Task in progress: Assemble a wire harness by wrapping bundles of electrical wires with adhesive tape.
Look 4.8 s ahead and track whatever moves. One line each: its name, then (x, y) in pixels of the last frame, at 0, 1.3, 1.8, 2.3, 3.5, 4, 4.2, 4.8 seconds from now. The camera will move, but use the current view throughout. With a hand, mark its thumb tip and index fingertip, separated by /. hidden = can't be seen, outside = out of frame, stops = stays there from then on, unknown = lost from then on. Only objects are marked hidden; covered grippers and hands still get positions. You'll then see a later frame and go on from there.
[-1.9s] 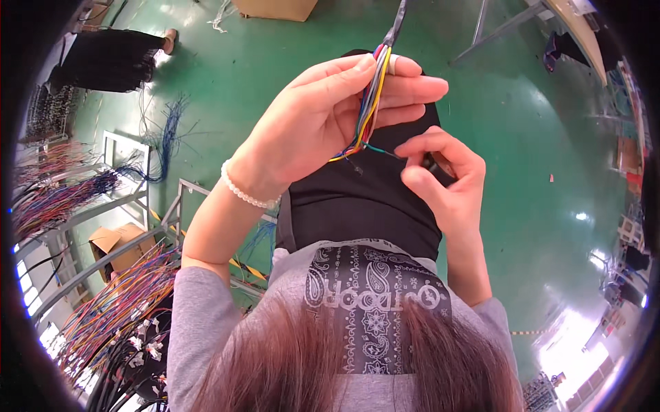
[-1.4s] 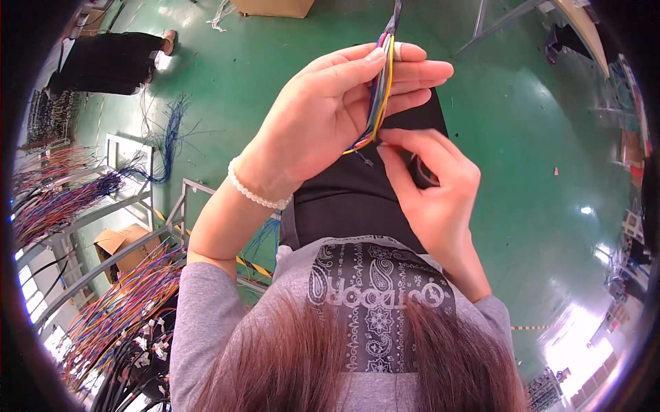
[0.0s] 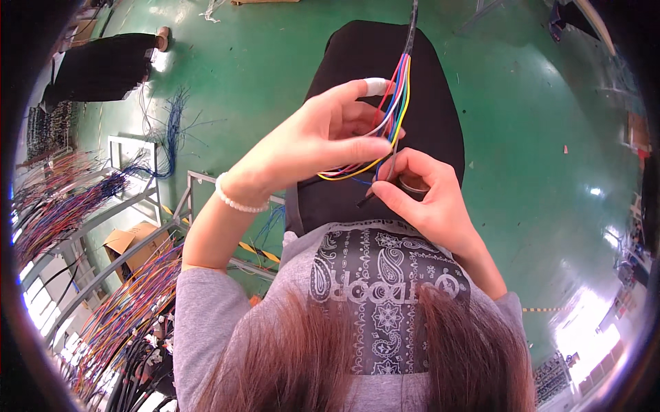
multicolored wire harness: (405, 62) (365, 62) (346, 63) (361, 62) stops
black tape roll: (412, 185) hidden (392, 171) (377, 151) (377, 148) (377, 153) (368, 145) (364, 138)
left hand: (387, 134)/(395, 86) (309, 164)/(313, 164) (317, 159)/(318, 157) (324, 158)/(337, 161) (326, 164)/(339, 152) (330, 171)/(335, 165) (332, 175)/(336, 172) (330, 179)/(333, 179)
right hand: (382, 187)/(385, 183) (341, 159)/(338, 158) (362, 168)/(360, 166) (345, 158)/(344, 154) (345, 157)/(349, 155) (347, 151)/(342, 165) (339, 143)/(328, 158) (338, 155)/(333, 149)

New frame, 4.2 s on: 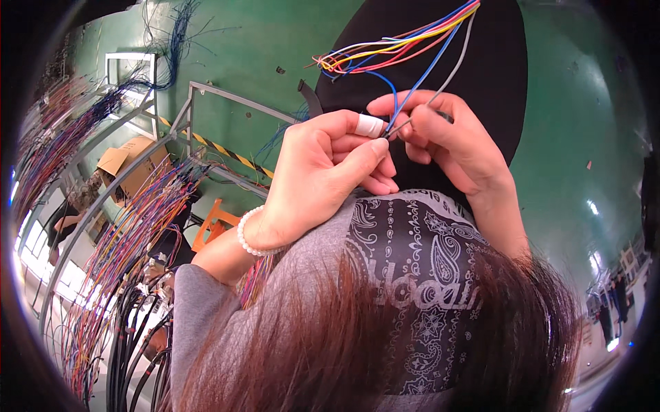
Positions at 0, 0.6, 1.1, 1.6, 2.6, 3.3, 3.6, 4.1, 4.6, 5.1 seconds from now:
multicolored wire harness: (466, 10) (460, 6) (458, 5) (456, 4) (450, 1) (456, 1) outside outside (452, 1) outside
black tape roll: (441, 119) (437, 107) (444, 103) (439, 99) (432, 103) (395, 104) (398, 114) (374, 110) (364, 89) (358, 93)
left hand: (382, 142)/(385, 135) (378, 147)/(380, 143) (380, 148)/(381, 143) (377, 149)/(379, 140) (375, 111)/(380, 112) (376, 115)/(380, 143) (373, 118)/(374, 147) (375, 118)/(378, 118) (373, 115)/(383, 148) (334, 104)/(386, 123)
right hand: (410, 110)/(378, 112) (398, 119)/(389, 104) (404, 133)/(399, 108) (396, 109)/(398, 104) (387, 101)/(388, 99) (401, 120)/(375, 89) (402, 133)/(376, 87) (410, 154)/(388, 95) (381, 108)/(345, 61) (430, 138)/(394, 109)

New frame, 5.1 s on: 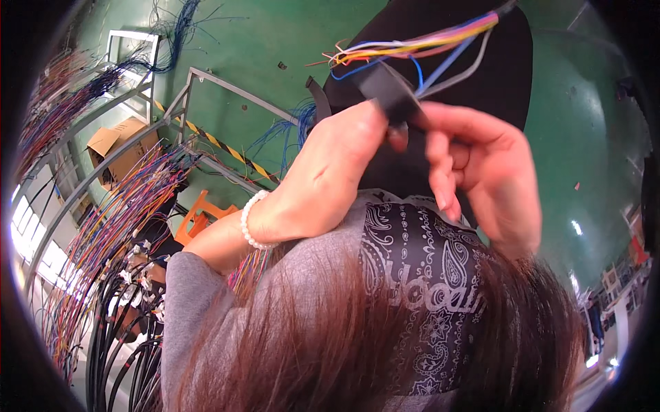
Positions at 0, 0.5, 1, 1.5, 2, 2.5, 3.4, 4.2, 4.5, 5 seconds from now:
multicolored wire harness: (488, 22) (483, 7) (470, 7) (479, 9) (503, 36) (526, 49) (518, 57) (522, 74) (543, 104) (527, 61)
black tape roll: (390, 93) (371, 83) (442, 100) (385, 93) (448, 124) (437, 110) (453, 114) (475, 130) (495, 143) (523, 163)
left hand: (371, 98)/(403, 127) (316, 52)/(412, 153) (381, 106)/(375, 137) (401, 141)/(400, 163) (390, 149)/(382, 140) (402, 176)/(396, 175) (393, 176)/(391, 167) (390, 183)/(387, 180) (399, 189)/(405, 180) (409, 213)/(397, 212)
right hand: (457, 146)/(419, 114) (449, 116)/(364, 45) (439, 96)/(407, 95) (395, 81)/(353, 60) (484, 154)/(431, 104) (440, 145)/(398, 83) (461, 139)/(417, 87) (465, 129)/(433, 89) (488, 181)/(480, 179) (487, 172)/(502, 112)

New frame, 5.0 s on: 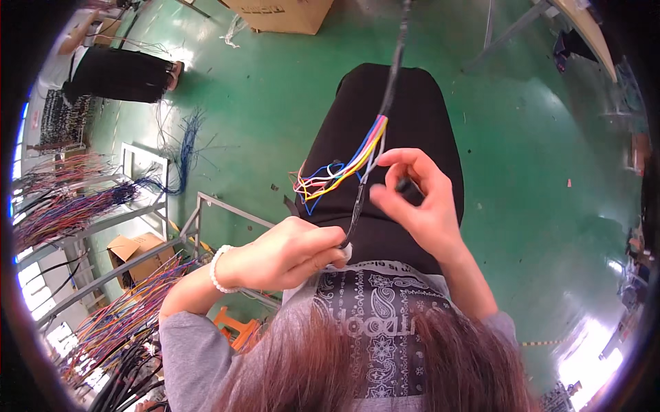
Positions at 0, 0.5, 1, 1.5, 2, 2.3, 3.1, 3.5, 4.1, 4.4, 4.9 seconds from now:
multicolored wire harness: (379, 124) (392, 121) (390, 102) (378, 102) (375, 105) (372, 107) (358, 104) (364, 118) (363, 120) (373, 114) (381, 116)
black tape roll: (409, 190) (408, 189) (400, 162) (396, 168) (391, 167) (372, 189) (392, 148) (387, 171) (381, 203) (390, 198) (389, 189)
left hand: (339, 254)/(333, 257) (301, 242)/(320, 215) (266, 108)/(286, 101) (340, 154)/(341, 148) (315, 172)/(319, 134) (349, 176)/(343, 136) (329, 139)/(335, 135) (327, 146)/(323, 155) (321, 187)/(322, 182) (333, 196)/(341, 181) (341, 201)/(351, 181)
right hand: (375, 207)/(384, 166) (371, 179)/(384, 176) (375, 154)/(369, 154) (366, 159)/(363, 158) (365, 162)/(359, 164) (339, 192)/(339, 188) (362, 132)/(358, 132) (378, 165)/(369, 173) (350, 208)/(354, 203) (356, 204)/(360, 199) (356, 191)/(360, 187)

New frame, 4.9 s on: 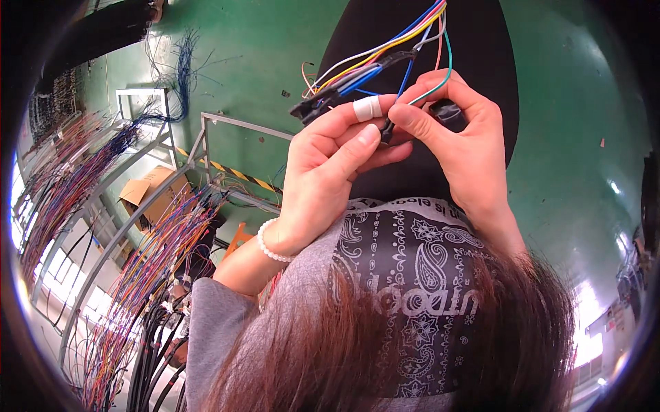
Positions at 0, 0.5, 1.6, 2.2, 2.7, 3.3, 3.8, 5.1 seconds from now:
multicolored wire harness: (437, 7) (432, 8) outside (400, 2) outside outside outside outside
black tape roll: (447, 116) (439, 120) (419, 128) (402, 114) (372, 119) (357, 123) (368, 134) (331, 131)
left hand: (373, 129)/(387, 96) (375, 130)/(380, 98) (355, 158)/(361, 133) (360, 139)/(365, 129) (338, 134)/(353, 142) (334, 131)/(347, 166) (341, 133)/(349, 154) (346, 149)/(350, 138)
right hand: (396, 114)/(402, 107) (388, 113)/(398, 108) (364, 129)/(377, 130) (350, 117)/(358, 123) (362, 140)/(340, 101) (356, 137)/(323, 105) (375, 147)/(346, 107) (373, 157)/(355, 105)

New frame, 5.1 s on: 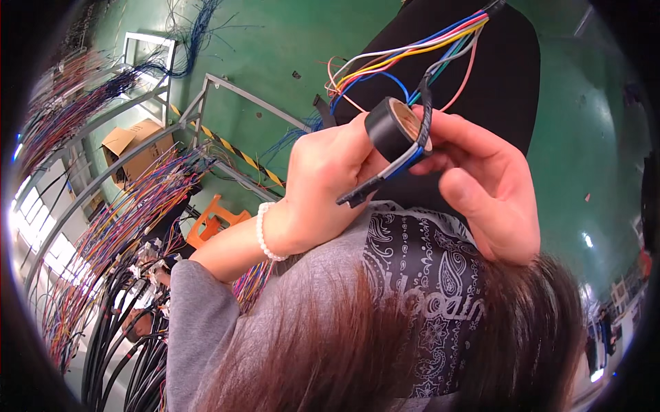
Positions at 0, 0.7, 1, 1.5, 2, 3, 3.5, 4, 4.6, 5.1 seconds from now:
multicolored wire harness: (480, 19) (492, 26) (491, 23) (477, 20) (507, 45) (506, 34) (507, 39) (518, 43) (508, 49) (534, 78)
black tape roll: (396, 129) (387, 103) (394, 111) (431, 128) (418, 109) (461, 145) (404, 121) (409, 111) (456, 183) (442, 146)
left hand: (387, 148)/(396, 138) (376, 120)/(410, 172) (396, 129)/(408, 173) (395, 144)/(391, 150) (415, 160)/(407, 173) (397, 153)/(384, 162) (403, 168)/(414, 156) (414, 165)/(407, 203) (399, 173)/(402, 165) (413, 176)/(413, 171)
right hand: (442, 166)/(417, 110) (434, 117)/(413, 76) (415, 135)/(406, 88) (454, 154)/(445, 112) (441, 128)/(472, 123) (461, 166)/(473, 151) (422, 150)/(440, 142) (480, 126)/(402, 64) (490, 207)/(461, 138) (457, 138)/(412, 112)

